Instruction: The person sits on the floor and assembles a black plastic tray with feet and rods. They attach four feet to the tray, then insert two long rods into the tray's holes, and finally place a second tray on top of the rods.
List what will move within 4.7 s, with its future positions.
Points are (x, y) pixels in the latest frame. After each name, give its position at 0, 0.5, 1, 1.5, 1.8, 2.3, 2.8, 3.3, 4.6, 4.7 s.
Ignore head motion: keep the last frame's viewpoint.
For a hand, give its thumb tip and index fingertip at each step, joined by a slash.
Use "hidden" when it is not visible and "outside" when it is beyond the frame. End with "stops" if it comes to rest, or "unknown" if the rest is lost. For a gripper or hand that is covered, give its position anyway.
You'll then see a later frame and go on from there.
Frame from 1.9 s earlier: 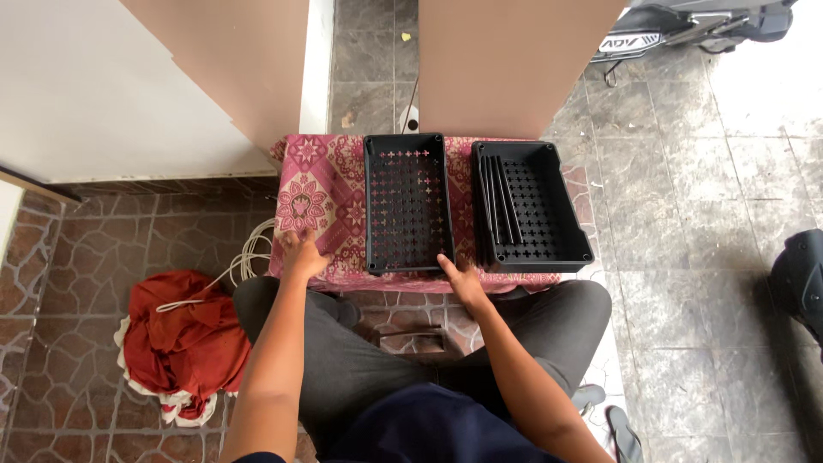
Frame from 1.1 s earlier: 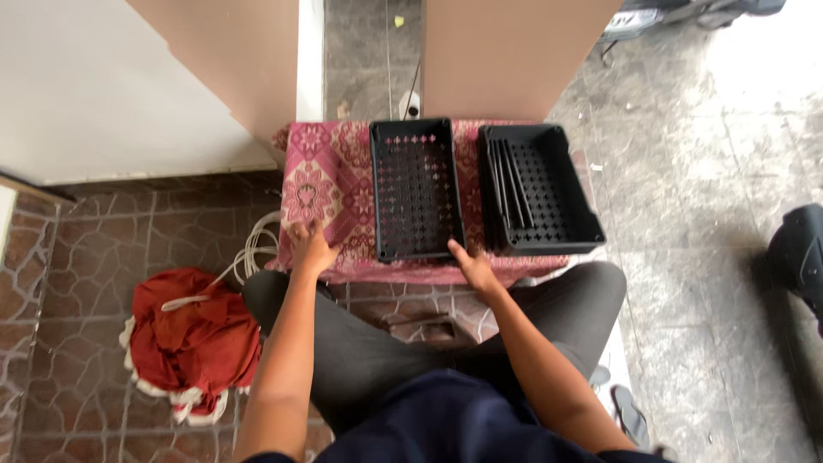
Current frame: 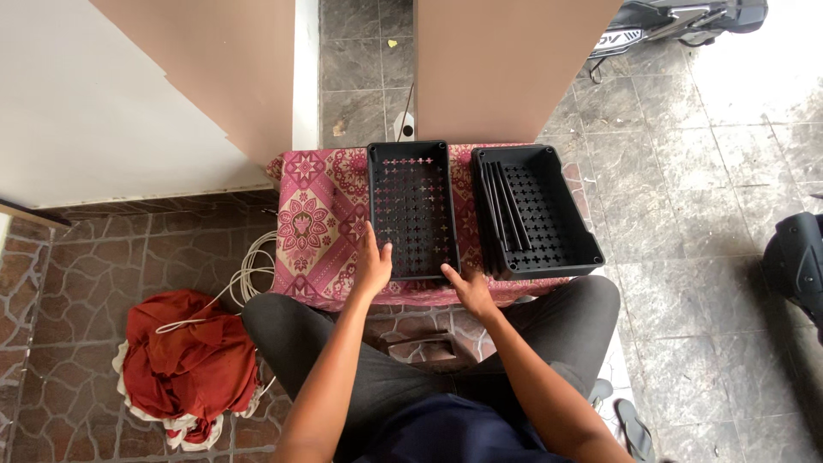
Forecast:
long black rod: (514, 206) (514, 206) (519, 199) (509, 210) (433, 224) (403, 261) (445, 273) (468, 269) (486, 294) (487, 290)
left hand: (389, 244)/(366, 219) (375, 255)/(364, 217) (439, 254)/(435, 229) (447, 237)/(429, 206) (453, 232)/(448, 204) (382, 213)/(401, 214) (448, 290)/(456, 271) (438, 279)/(437, 273) (457, 267)/(455, 254) (458, 268)/(455, 254)
right hand: (447, 268)/(451, 261) (467, 249)/(480, 226) (533, 232)/(536, 226) (535, 244)/(535, 234) (478, 273)/(472, 266) (444, 299)/(440, 294) (448, 271)/(448, 263) (495, 269)/(500, 260) (498, 319)/(506, 304) (493, 301)/(501, 287)

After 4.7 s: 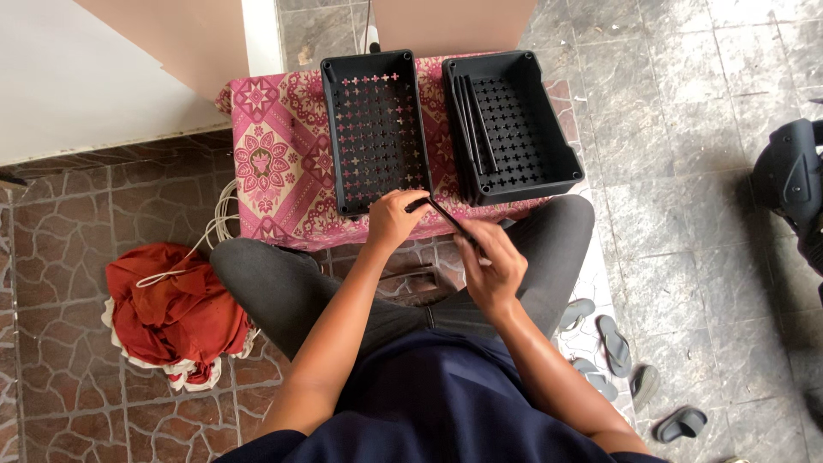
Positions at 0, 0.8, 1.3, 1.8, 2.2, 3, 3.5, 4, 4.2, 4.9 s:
long black rod: (454, 224) (432, 191) (432, 187) (425, 190) (424, 184) (430, 187) (437, 187) (432, 187) stops
right hand: (459, 236)/(466, 220) (441, 189)/(444, 176) (437, 182)/(438, 171) (431, 179)/(432, 171) (429, 171)/(432, 163) (429, 165)/(433, 185) (419, 163)/(441, 187) (421, 160)/(431, 179) (435, 178)/(428, 160) (434, 177)/(433, 162)

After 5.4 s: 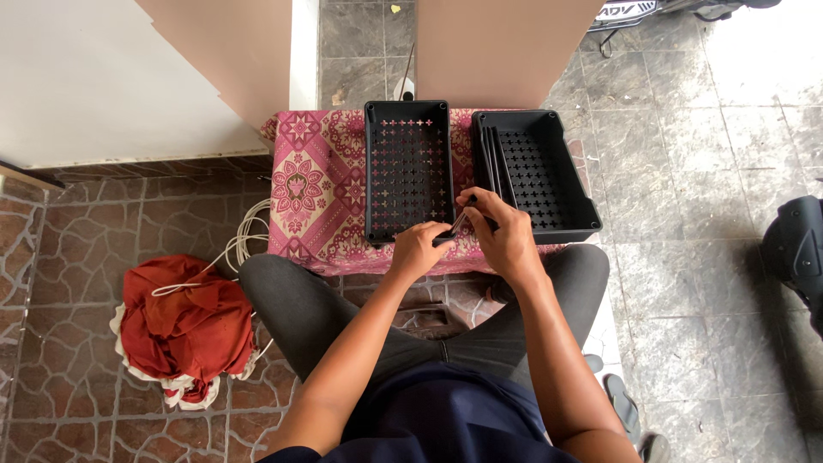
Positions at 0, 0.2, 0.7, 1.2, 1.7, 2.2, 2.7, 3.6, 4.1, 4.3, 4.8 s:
long black rod: (505, 168) (505, 168) (505, 168) (505, 168) (505, 168) (505, 168) (505, 168) (509, 168) (524, 193) (546, 213) (532, 254)
left hand: (453, 242)/(448, 225) (461, 235)/(456, 223) (460, 230)/(458, 220) (458, 231)/(457, 220) (452, 241)/(450, 226) (451, 245)/(449, 228) (449, 242)/(448, 232) (507, 261)/(505, 249) (522, 213)/(529, 188) (522, 209)/(530, 189) (505, 264)/(502, 253)
right hand: (469, 208)/(468, 191) (468, 208)/(467, 193) (463, 209)/(462, 191) (460, 211)/(462, 201) (452, 227)/(455, 213) (452, 226)/(456, 214) (454, 235)/(457, 216) (510, 210)/(525, 200) (542, 217)/(552, 217) (571, 231)/(584, 218) (563, 258)/(579, 235)

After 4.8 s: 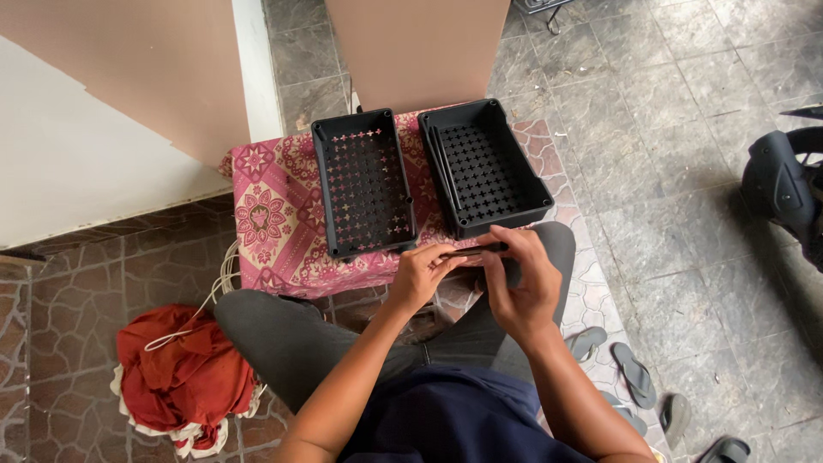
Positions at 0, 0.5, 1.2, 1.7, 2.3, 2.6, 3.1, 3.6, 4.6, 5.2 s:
black perforated plastic tray: (364, 183) (364, 183) (354, 193) (364, 189) (343, 189) (342, 185) (337, 180) (338, 182) stops
long black rod: (413, 219) (413, 219) (415, 226) (433, 216) (402, 217) stops
long black rod: (473, 250) (423, 277) (342, 221) (350, 223) (354, 248) (363, 246) (362, 254) (328, 246) stops
left hand: (460, 262)/(456, 252) (402, 274)/(402, 261) (326, 255)/(322, 247) (334, 259)/(336, 249) (350, 257)/(349, 245) (351, 259)/(324, 233) (349, 255)/(336, 242) stops
right hand: (491, 250)/(496, 225) (437, 285)/(425, 268) (396, 252)/(411, 230) (417, 245)/(424, 233) (344, 263)/(343, 248) (355, 253)/(356, 236) (350, 262)/(345, 248) (322, 251)/(314, 227) stops

